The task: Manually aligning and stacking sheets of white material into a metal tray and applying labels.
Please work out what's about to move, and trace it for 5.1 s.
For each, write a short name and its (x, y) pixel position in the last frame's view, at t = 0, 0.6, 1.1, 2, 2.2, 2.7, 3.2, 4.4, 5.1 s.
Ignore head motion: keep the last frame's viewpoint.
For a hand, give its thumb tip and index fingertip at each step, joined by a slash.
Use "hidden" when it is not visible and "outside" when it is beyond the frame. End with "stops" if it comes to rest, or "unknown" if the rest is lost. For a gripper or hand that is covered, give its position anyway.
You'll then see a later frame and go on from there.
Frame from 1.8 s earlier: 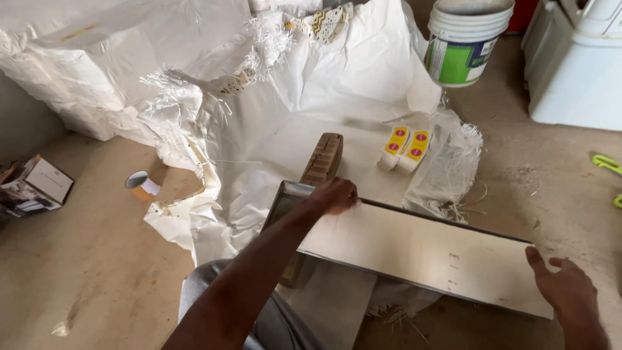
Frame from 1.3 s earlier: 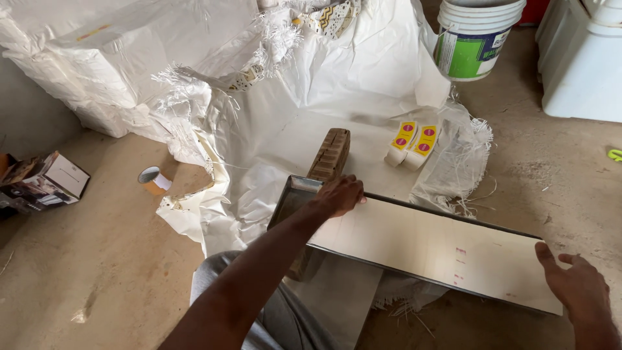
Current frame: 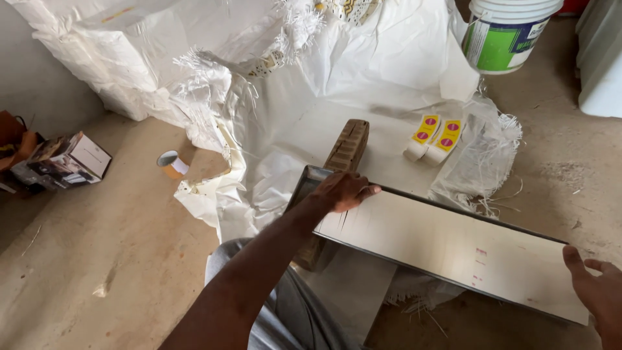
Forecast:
stack of curved yellow-printed paper blanks: (445, 139) (445, 139) (445, 139) (445, 139) (445, 139) (433, 136) (435, 139) outside outside
left hand: (380, 192)/(366, 193) (344, 184)/(326, 192) (350, 195)/(324, 206) (349, 197)/(324, 196) (351, 199)/(323, 194) (352, 198)/(322, 190) (351, 196)/(323, 189) outside outside
right hand: (565, 249)/(593, 267) (575, 256)/(591, 277) (555, 258)/(571, 281) (447, 145)/(451, 155) (435, 132)/(446, 147) (420, 130)/(428, 139) (424, 131)/(430, 138) outside outside

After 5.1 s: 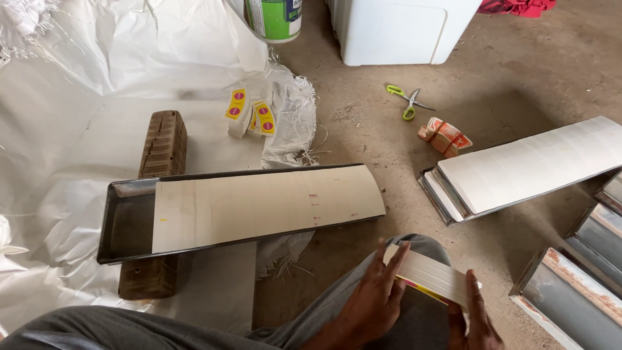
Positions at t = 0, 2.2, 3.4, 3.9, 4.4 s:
stack of curved yellow-printed paper blanks: (430, 276) (274, 216) (111, 195) (142, 227) (137, 236)
left hand: (406, 282)/(407, 242) (225, 242)/(201, 213) (126, 206)/(101, 212) (147, 234)/(125, 221) (156, 185)/(149, 193)
right hand: (440, 302)/(466, 267) (268, 235)/(278, 198) (288, 220)/(301, 190) (336, 216)/(335, 204) (335, 209)/(343, 200)

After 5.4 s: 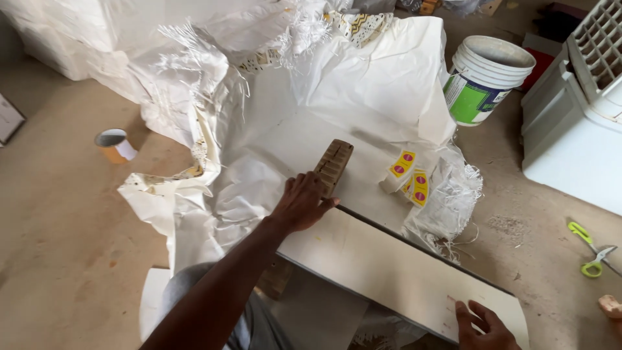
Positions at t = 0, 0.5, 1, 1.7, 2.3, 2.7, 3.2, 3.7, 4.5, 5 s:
stack of curved yellow-printed paper blanks: (418, 189) (418, 189) (413, 190) (413, 187) (481, 249) outside outside outside outside outside
left hand: (336, 204)/(321, 196) (330, 191)/(322, 187) (329, 188)/(322, 190) (331, 188)/(321, 187) (320, 169)/(316, 163) outside outside outside outside outside
right hand: (458, 305)/(474, 306) (425, 198)/(433, 203) (413, 187)/(417, 191) (414, 184)/(416, 189) (488, 257)/(496, 245) outside outside outside outside outside

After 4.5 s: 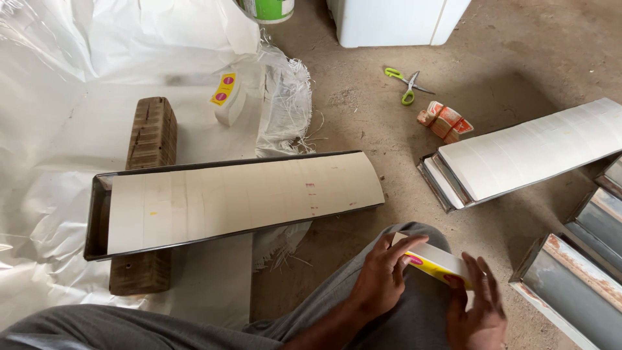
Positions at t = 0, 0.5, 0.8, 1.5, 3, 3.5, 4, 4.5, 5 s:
stack of curved yellow-printed paper blanks: (433, 262) (374, 208) (260, 202) (85, 207) (105, 218) hidden hidden hidden hidden
left hand: (408, 258)/(424, 237) (343, 223)/(349, 183) (268, 216)/(266, 221) (99, 195)/(70, 196) (114, 195)/(87, 189) (117, 168)/(125, 170) (132, 179)/(120, 181) (140, 177)/(132, 179) (75, 191)/(87, 211)
right hand: (453, 279)/(470, 255) (354, 231)/(355, 216) (311, 221)/(311, 204) (304, 205)/(312, 193) (301, 209)/(307, 203) (301, 210)/(307, 203) (303, 209)/(308, 204) (300, 210)/(306, 204) (380, 154)/(389, 155)

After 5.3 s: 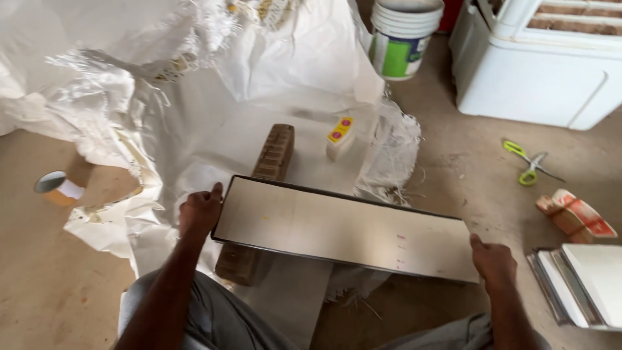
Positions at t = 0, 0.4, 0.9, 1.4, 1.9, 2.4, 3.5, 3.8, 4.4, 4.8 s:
long metal tray filled with white paper blanks: (345, 230) (337, 228) (344, 230) (343, 232) (341, 231) (328, 235) (594, 263) outside outside outside
left hand: (219, 187)/(218, 200) (226, 186)/(220, 202) (245, 195)/(221, 200) (241, 193)/(224, 205) (236, 193)/(221, 200) (235, 196)/(216, 208) (493, 232)/(464, 235) (561, 260)/(519, 245) outside/(581, 245) (572, 262)/(533, 240)
right hand: (471, 237)/(476, 250) (458, 234)/(464, 249) (457, 237)/(466, 253) (458, 237)/(467, 252) (458, 236)/(466, 251) (452, 233)/(464, 258) outside outside outside outside

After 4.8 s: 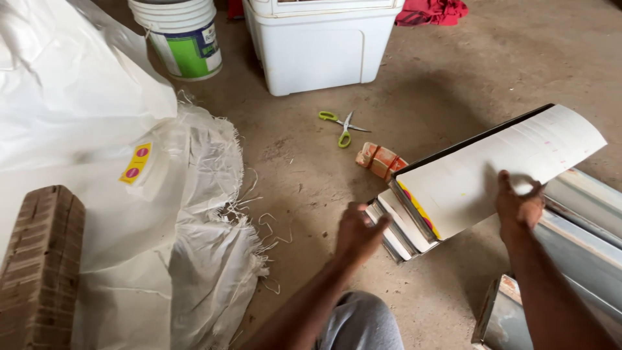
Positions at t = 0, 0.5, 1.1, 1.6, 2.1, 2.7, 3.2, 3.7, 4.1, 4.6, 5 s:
thick stack of curved yellow-printed paper blanks: (141, 168) (141, 168) (130, 170) (146, 179) (150, 179) (163, 185) (177, 279) (178, 302) (184, 294) (191, 290) (178, 307)
left hand: (387, 218)/(360, 207) (136, 265)/(116, 248) (124, 169)/(111, 185) (152, 172)/(141, 186) (160, 174)/(149, 182) (176, 192)/(147, 189) (177, 292)/(187, 268) (186, 326)/(144, 274) (190, 323)/(149, 276) (192, 321)/(157, 276) (176, 333)/(166, 286)
right hand: (497, 175)/(538, 182) (381, 216)/(400, 208) (223, 297)/(234, 273) (241, 292)/(255, 281) (236, 291)/(252, 281) (219, 286)/(236, 274) (185, 305)/(207, 258) (190, 325)/(182, 270) (197, 325)/(200, 257) (208, 314)/(212, 259) (192, 332)/(189, 277)

